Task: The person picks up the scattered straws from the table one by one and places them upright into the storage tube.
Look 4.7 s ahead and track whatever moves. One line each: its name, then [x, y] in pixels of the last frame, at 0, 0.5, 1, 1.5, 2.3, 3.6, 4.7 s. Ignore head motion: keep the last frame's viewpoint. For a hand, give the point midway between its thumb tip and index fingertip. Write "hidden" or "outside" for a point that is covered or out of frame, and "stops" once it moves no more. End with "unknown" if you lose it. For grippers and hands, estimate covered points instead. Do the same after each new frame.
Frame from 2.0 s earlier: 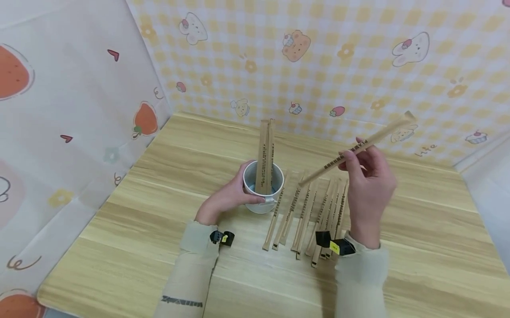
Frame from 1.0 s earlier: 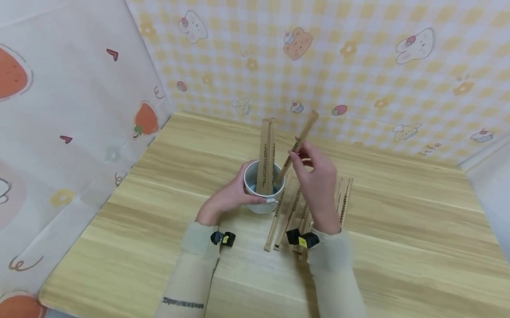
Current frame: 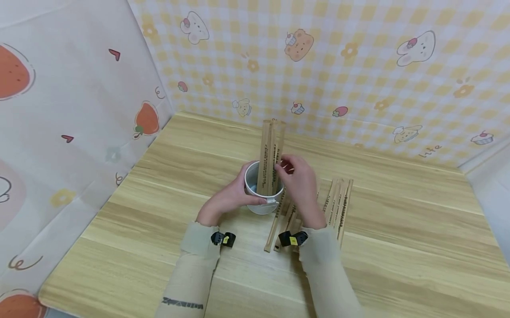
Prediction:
straw in brown paper wrapper: [344, 212] [344, 212] [344, 212] [344, 212] [345, 215] [350, 204] [355, 151]
right hand: [275, 163] [281, 157] [320, 156] [341, 169] [347, 195] [354, 188] [355, 143]

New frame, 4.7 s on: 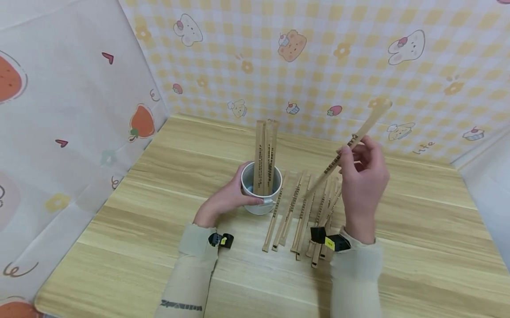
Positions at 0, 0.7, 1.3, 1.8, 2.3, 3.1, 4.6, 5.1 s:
straw in brown paper wrapper: [347, 149] [319, 144] [287, 154] [278, 157] stops
right hand: [348, 141] [313, 142] [284, 151] [275, 156] [277, 160] [337, 163] [335, 200] [340, 193]

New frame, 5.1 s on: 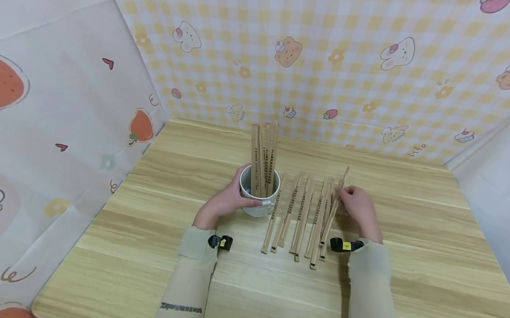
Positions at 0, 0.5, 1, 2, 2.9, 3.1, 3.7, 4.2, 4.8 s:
straw in brown paper wrapper: [335, 205] [343, 186] [355, 156] [313, 144] [282, 156] [278, 159] stops
right hand: [337, 194] [345, 175] [352, 155] [306, 148] [280, 158] [275, 162] [284, 157] [324, 161] [338, 178]

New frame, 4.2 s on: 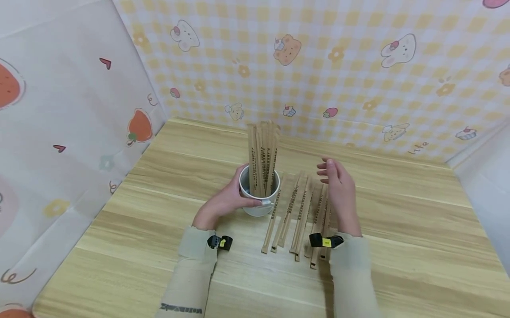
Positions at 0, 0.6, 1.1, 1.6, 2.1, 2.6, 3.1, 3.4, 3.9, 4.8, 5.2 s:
straw in brown paper wrapper: [327, 219] [327, 219] [327, 219] [326, 218] [331, 210] [337, 187] [344, 162] [344, 153] [325, 147] [283, 155] [278, 157]
right hand: [324, 160] [338, 177] [331, 193] [328, 201] [336, 194] [345, 172] [351, 157] [351, 151] [329, 144] [283, 153] [277, 152]

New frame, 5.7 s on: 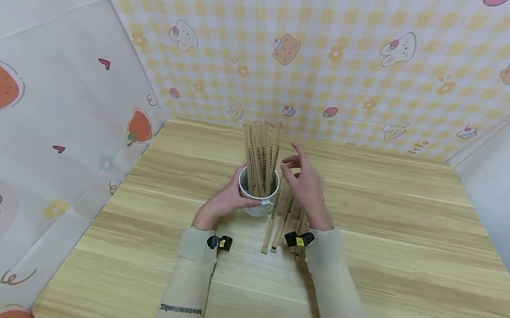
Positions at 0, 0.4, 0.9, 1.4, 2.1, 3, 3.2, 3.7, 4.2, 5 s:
straw in brown paper wrapper: [319, 223] [319, 223] [319, 223] [319, 223] [325, 222] [331, 206] [330, 199] [325, 167] [337, 147] [289, 156]
right hand: [284, 153] [314, 155] [332, 169] [327, 192] [324, 208] [332, 185] [333, 177] [330, 155] [336, 143] [290, 152]

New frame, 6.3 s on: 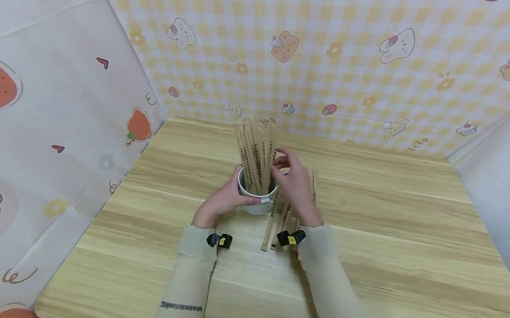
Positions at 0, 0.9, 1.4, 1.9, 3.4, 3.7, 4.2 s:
straw in brown paper wrapper: [315, 212] [315, 212] [315, 212] [316, 212] [328, 195] [326, 177] [328, 153]
right hand: [272, 157] [320, 166] [319, 183] [315, 189] [328, 178] [326, 165] [325, 144]

